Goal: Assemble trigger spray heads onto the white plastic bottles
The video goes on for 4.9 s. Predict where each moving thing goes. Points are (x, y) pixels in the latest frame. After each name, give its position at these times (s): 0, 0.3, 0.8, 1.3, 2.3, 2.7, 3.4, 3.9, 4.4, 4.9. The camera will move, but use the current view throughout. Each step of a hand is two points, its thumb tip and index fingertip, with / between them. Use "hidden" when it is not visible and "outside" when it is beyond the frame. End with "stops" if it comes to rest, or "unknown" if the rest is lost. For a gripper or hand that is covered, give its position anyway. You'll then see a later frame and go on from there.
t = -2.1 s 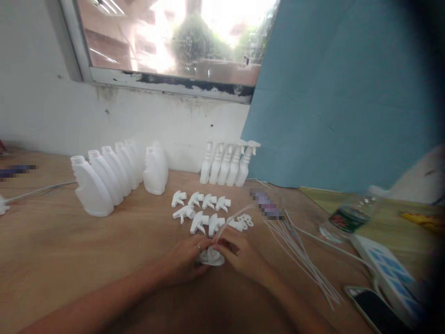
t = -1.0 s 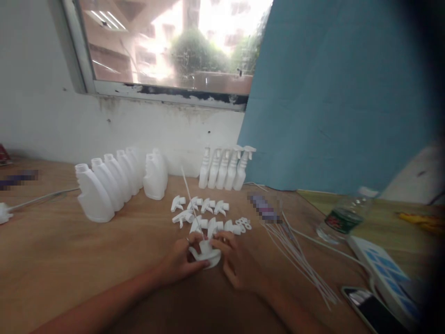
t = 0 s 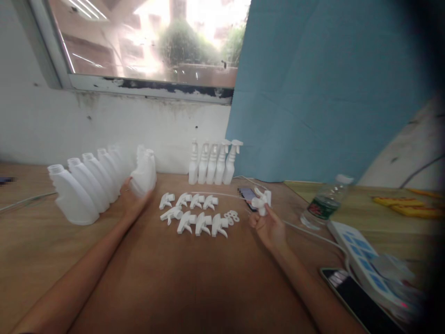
white trigger spray head: (262, 200) (260, 201) (260, 201) (257, 202) (237, 219) (239, 219) (241, 219) (240, 222) stops
white plastic bottle: (143, 176) (160, 194) (162, 194) (164, 196) (186, 219) (187, 220) (187, 220) (188, 224) stops
left hand: (152, 190)/(132, 178) (158, 207)/(147, 187) (159, 208)/(150, 189) (158, 210)/(153, 191) (173, 230)/(181, 213) (174, 230)/(181, 213) (175, 233)/(183, 214) (175, 236)/(184, 217) unknown
right hand: (264, 204)/(259, 203) (264, 205)/(258, 200) (263, 205)/(258, 201) (260, 206)/(256, 205) (232, 224)/(234, 212) stops

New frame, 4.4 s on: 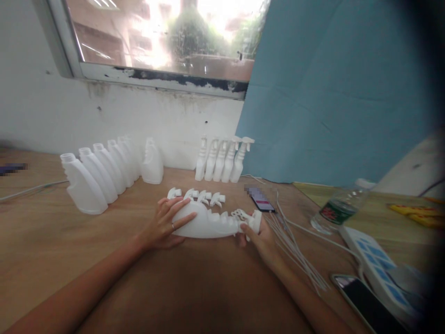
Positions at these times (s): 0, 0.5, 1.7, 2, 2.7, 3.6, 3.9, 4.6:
white trigger spray head: (252, 223) (251, 224) (255, 225) (256, 225) (246, 237) (185, 136) (196, 139) (196, 141)
white plastic bottle: (199, 222) (199, 222) (199, 224) (200, 222) (174, 223) (185, 162) (193, 163) (193, 166)
right hand: (240, 224)/(246, 216) (240, 223)/(244, 215) (239, 230)/(242, 232) (241, 226)/(244, 237) (228, 238)/(229, 246) (236, 237)/(231, 234) (232, 238)/(226, 238) (242, 225)/(237, 228)

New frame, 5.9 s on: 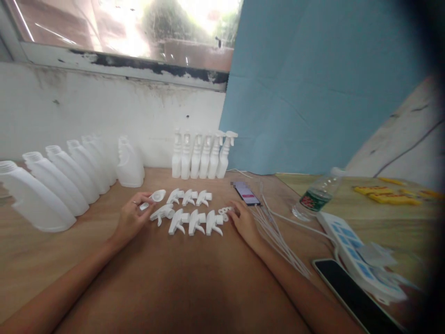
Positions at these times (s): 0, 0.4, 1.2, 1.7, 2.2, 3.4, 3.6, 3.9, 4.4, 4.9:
white trigger spray head: (154, 199) (191, 244) (189, 248) (187, 252) (188, 252) (195, 250) (195, 251) (194, 251) (194, 254) (194, 257)
left hand: (155, 205)/(152, 206) (185, 251)/(181, 250) (185, 256)/(191, 246) (186, 259)/(192, 247) (185, 258)/(191, 250) (187, 261)/(190, 254) (187, 262)/(193, 249) (187, 262)/(195, 249) (190, 266)/(194, 250) (190, 264)/(199, 245)
right hand: (231, 209)/(228, 202) (217, 220)/(217, 219) (196, 260)/(193, 244) (193, 257)/(189, 245) (193, 258)/(188, 247) (227, 223)/(220, 219) (246, 208)/(245, 211) (250, 215)/(254, 218) (254, 204)/(254, 207) (286, 186)/(289, 178)

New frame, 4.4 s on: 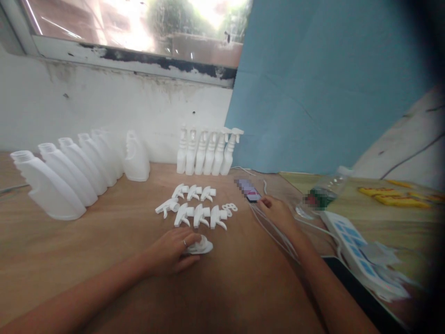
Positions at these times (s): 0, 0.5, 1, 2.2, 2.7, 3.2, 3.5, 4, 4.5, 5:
white trigger spray head: (200, 246) (200, 248) (199, 247) (199, 246) (194, 247) (205, 241) (242, 212) (268, 188) (262, 192) (258, 192)
thin translucent dip tube: hidden (293, 212) (228, 194) (203, 212) (195, 210) (174, 187) (217, 186) (238, 179) (223, 198) (220, 200)
white plastic bottle: (136, 161) (136, 161) (136, 161) (136, 161) (136, 161) (136, 161) (136, 161) (137, 158) (153, 191) (158, 195)
left hand: (196, 256)/(200, 242) (196, 255)/(205, 237) (196, 255)/(203, 241) (197, 254)/(203, 238) (197, 255)/(202, 243) (203, 237)/(202, 226) (163, 176)/(158, 172) (150, 169)/(126, 158) (151, 204)/(145, 180) (153, 207)/(149, 182)
right hand: (259, 201)/(259, 204) (294, 183)/(297, 175) (212, 222)/(211, 229) (203, 232)/(204, 239) (202, 240)/(206, 248) (217, 245)/(204, 240) (247, 217)/(245, 204) (270, 193)/(268, 191) (261, 198)/(260, 196) (257, 198)/(257, 196)

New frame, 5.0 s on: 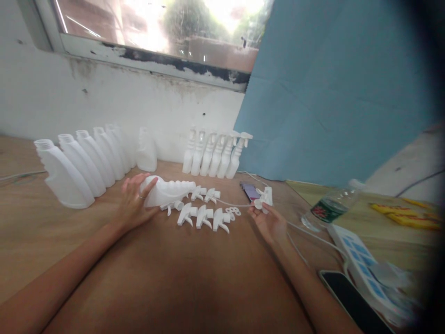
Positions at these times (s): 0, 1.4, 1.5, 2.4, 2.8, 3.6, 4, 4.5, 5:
white trigger spray head: (264, 198) (241, 216) (243, 215) (245, 224) (244, 221) (229, 244) (247, 231) (177, 128) (181, 129)
white plastic bottle: (164, 192) (191, 218) (191, 217) (192, 221) (192, 222) (152, 243) (195, 230) (174, 162) (181, 155)
left hand: (158, 203)/(157, 179) (180, 235)/(188, 210) (179, 233)/(188, 210) unknown
right hand: (262, 204)/(262, 201) (234, 219)/(231, 213) (231, 224)/(234, 209) (231, 227)/(239, 218) (229, 229)/(235, 212) (208, 250)/(213, 236) (225, 237)/(229, 223) (241, 215)/(237, 209) (240, 214)/(234, 209)

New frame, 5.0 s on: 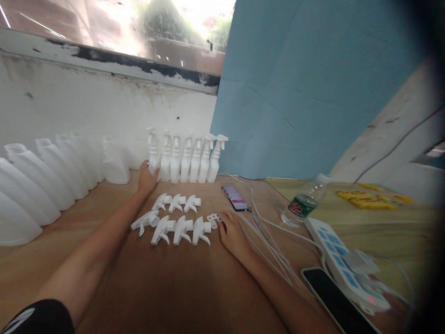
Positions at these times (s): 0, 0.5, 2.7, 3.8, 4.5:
white plastic bottle: (115, 164) (113, 162) hidden (107, 194) hidden
white trigger spray head: (202, 229) (202, 229) (202, 229) (202, 229) (204, 243)
left hand: (158, 168)/(150, 160) (135, 178)/(125, 168) unknown
right hand: (221, 221)/(214, 215) (222, 220)/(213, 212) (177, 218)/(180, 222) (219, 225)/(215, 229) (206, 236)/(204, 234)

